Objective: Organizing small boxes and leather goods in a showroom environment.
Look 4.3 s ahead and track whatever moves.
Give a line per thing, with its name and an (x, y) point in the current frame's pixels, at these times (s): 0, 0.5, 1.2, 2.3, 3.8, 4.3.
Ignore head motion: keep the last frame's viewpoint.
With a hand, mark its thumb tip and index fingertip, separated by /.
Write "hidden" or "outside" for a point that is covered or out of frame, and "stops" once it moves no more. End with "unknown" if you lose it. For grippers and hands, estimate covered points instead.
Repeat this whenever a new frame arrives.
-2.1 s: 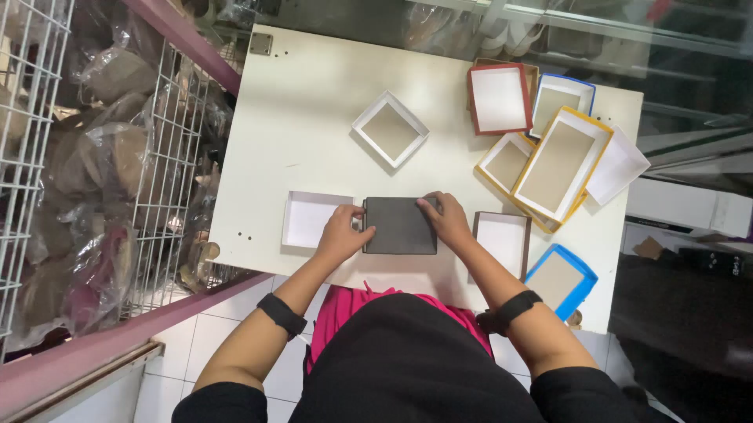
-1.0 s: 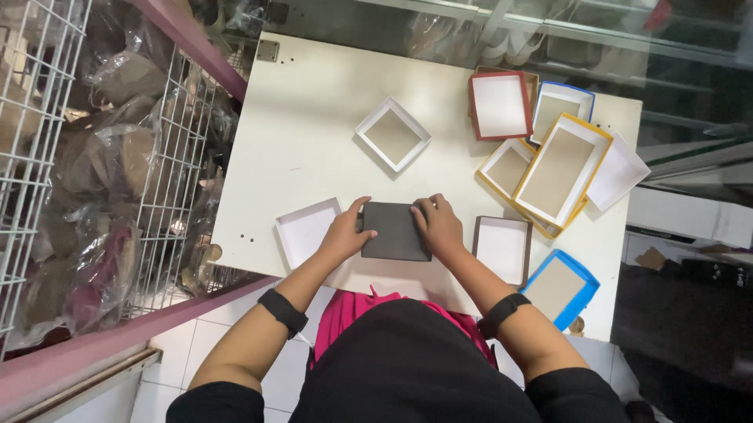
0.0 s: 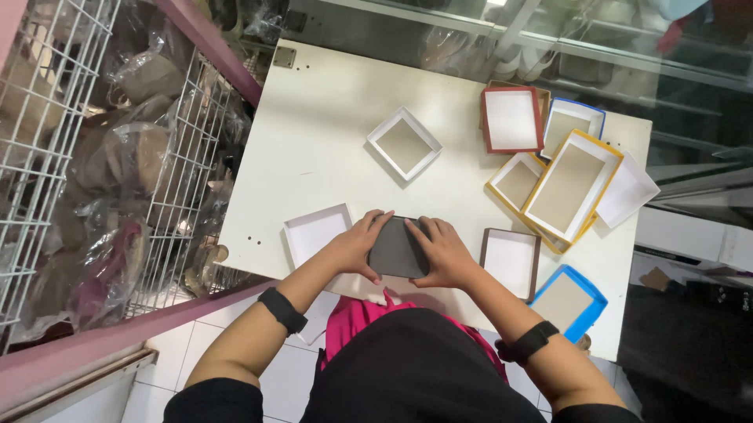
shallow black box lid: (399, 247) (400, 247) (398, 249) (464, 209) (459, 197) (455, 200)
red box lid with white interior: (512, 120) (512, 120) (512, 120) (512, 120) (512, 120) (510, 141)
left hand: (375, 286)/(392, 210) (373, 276)/(391, 216) (377, 287)/(390, 212) (389, 255)/(395, 228) (389, 248)/(395, 230) (380, 240)/(386, 224)
right hand: (415, 283)/(407, 221) (413, 283)/(406, 221) (408, 283)/(407, 220) (458, 249)/(491, 188) (447, 232)/(450, 211) (488, 193)/(495, 166)

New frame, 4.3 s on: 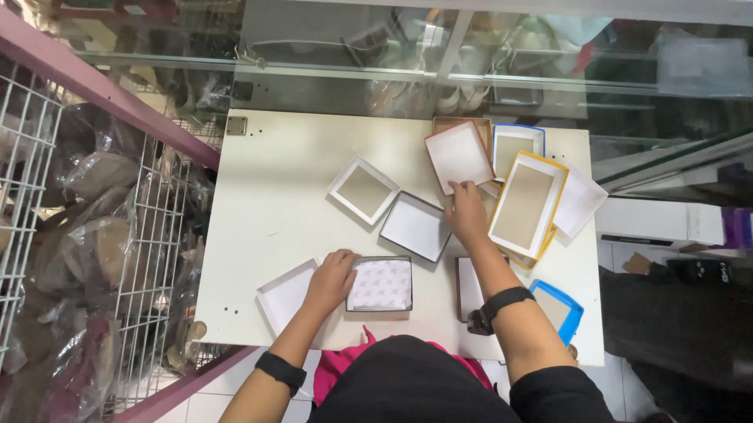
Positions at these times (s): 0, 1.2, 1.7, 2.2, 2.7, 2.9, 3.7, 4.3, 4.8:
deep black box with white interior: (379, 284) (377, 284) (359, 284) hidden hidden hidden hidden hidden hidden
plain white box base: (289, 296) (289, 296) (289, 296) (289, 296) (289, 296) (289, 296) (293, 279) stops
blue lid with orange and black stripes: (516, 146) (506, 144) (403, 269) (378, 277) (377, 276) (378, 278) (382, 290) stops
red box lid with white interior: (459, 157) (436, 158) stops
left hand: (354, 273)/(358, 257) (353, 271)/(356, 255) (358, 266)/(362, 253) (355, 282)/(344, 264) (355, 268)/(345, 243) (357, 269)/(349, 247) (367, 275)/(358, 263) stops
right hand: (451, 208)/(451, 182) (524, 163)/(523, 156) (421, 241)/(414, 240) (396, 253)/(392, 244) (393, 255)/(392, 245) (389, 259)/(393, 243) (364, 269)/(369, 256) (358, 267)/(364, 258) (356, 267)/(361, 257)

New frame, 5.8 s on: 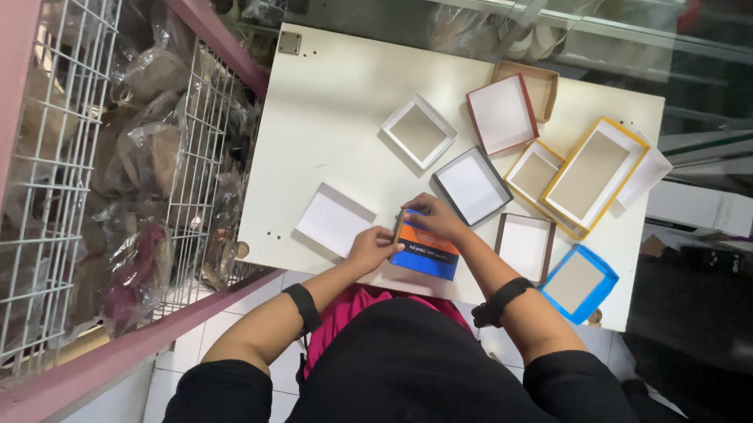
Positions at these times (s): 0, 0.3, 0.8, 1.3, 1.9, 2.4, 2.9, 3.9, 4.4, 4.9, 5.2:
wallet wrapped in patterned tissue: hidden hidden hidden hidden hidden hidden hidden (425, 245) (422, 246) (412, 236) (410, 239)
blue lid with orange and black stripes: (427, 244) (426, 243) (424, 241) (423, 241) (425, 241) (424, 239) (424, 237) (514, 228) (521, 229) stops
left hand: (402, 247)/(393, 236) (400, 256)/(384, 248) (397, 252)/(386, 246) (396, 256)/(382, 238) (384, 257)/(387, 250) (384, 259)/(387, 253) (384, 255)/(386, 250) (394, 236)/(396, 217) (394, 243)/(396, 208) stops
right hand: (405, 217)/(403, 209) (405, 213)/(404, 206) (405, 212)/(405, 204) (398, 238)/(406, 197) (412, 276)/(394, 233) (412, 278)/(393, 232) (410, 274)/(392, 229) (485, 241)/(513, 196) (447, 241)/(445, 230) (430, 244)/(426, 218) (419, 252)/(425, 223)

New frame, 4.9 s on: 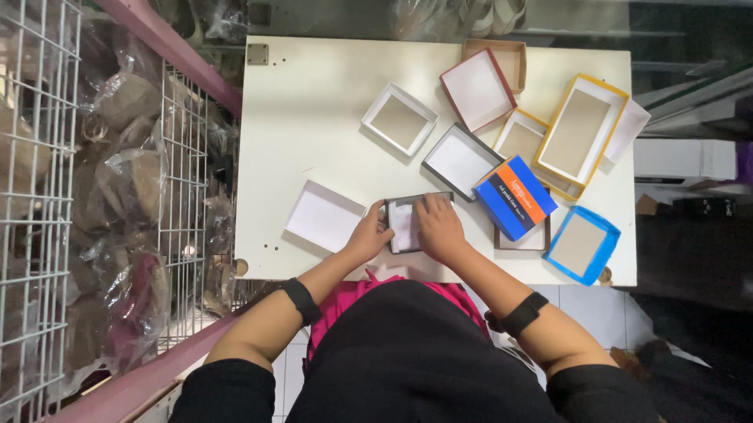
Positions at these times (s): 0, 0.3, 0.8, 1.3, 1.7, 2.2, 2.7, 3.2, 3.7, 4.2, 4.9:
deep black box with white interior: (419, 223) (419, 227) (421, 243) (407, 249) (407, 249) (407, 249) (407, 241) (433, 220) (371, 227) (363, 234) (363, 233)
plain white box base: (325, 216) (325, 216) (325, 216) (330, 221) (341, 228) (340, 230) (348, 221) (363, 226) hidden hidden hidden
wallet wrapped in patterned tissue: (408, 224) (407, 228) (425, 242) (443, 226) (355, 219) (349, 233) (355, 223) (367, 228) hidden hidden hidden
left hand: (392, 233)/(381, 200) (391, 234)/(383, 202) (391, 239)/(392, 207) (327, 211)/(324, 191) (308, 222)/(309, 205) (313, 223)/(307, 208) (340, 236)/(336, 208) (347, 229)/(348, 212) (354, 219)/(344, 198) (353, 238)/(342, 205) (357, 240)/(348, 199)
right hand: (426, 228)/(419, 203) (418, 238)/(418, 209) (428, 249)/(433, 235) (442, 230)/(439, 216) (354, 219)/(354, 204) (345, 231)/(345, 217) (389, 211)/(384, 195) (447, 210)/(447, 191) (380, 257)/(373, 233) (380, 269)/(367, 210) (385, 265)/(370, 211)

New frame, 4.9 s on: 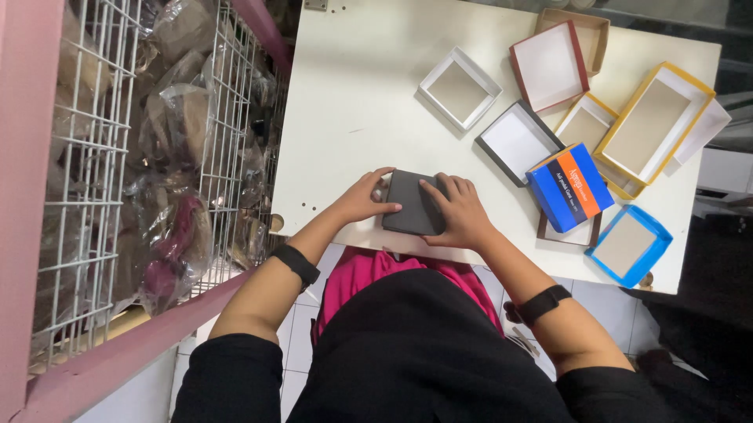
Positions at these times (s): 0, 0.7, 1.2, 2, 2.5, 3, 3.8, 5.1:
deep black box with white interior: (416, 203) (417, 207) (417, 207) (420, 201) (428, 206) (422, 204) (469, 229) outside
left hand: (398, 210)/(394, 167) (398, 235)/(397, 165) (388, 242)/(400, 166) (398, 238)/(412, 173) (402, 234)/(427, 176) (407, 199)/(385, 160) (441, 208)/(440, 192) outside
right hand: (427, 240)/(422, 182) (422, 245)/(424, 183) (424, 245)/(425, 184) (416, 242)/(422, 181) (443, 244)/(457, 179) (455, 204)/(465, 181) (488, 214)/(487, 189) outside

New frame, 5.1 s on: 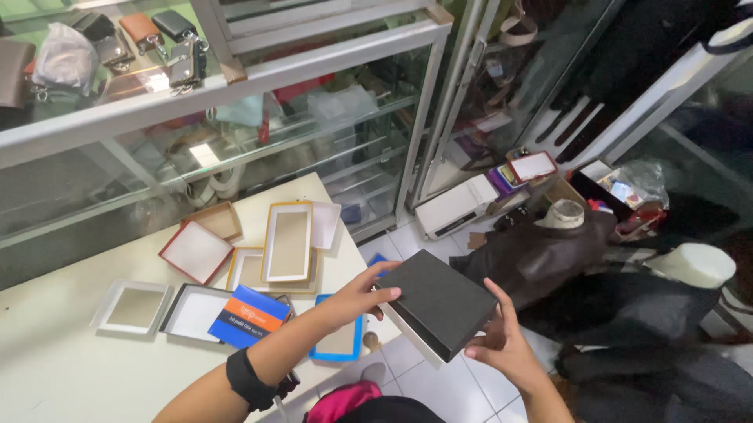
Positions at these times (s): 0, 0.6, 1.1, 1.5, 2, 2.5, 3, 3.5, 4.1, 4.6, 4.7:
deep black box with white interior: (437, 300) (500, 132) outside outside outside outside outside outside outside hidden hidden
plain white box base: (414, 333) (492, 176) (544, 8) outside outside outside outside outside outside hidden hidden
left hand: (400, 296)/(405, 264) (433, 143)/(433, 150) (496, 13)/(455, 19) outside outside outside outside outside outside (274, 229)/(265, 231) (255, 270)/(248, 273)
right hand: (468, 346)/(483, 282) (519, 187)/(531, 132) (535, 34)/outside outside outside outside outside outside outside (354, 95)/(347, 99) (337, 138)/(332, 142)

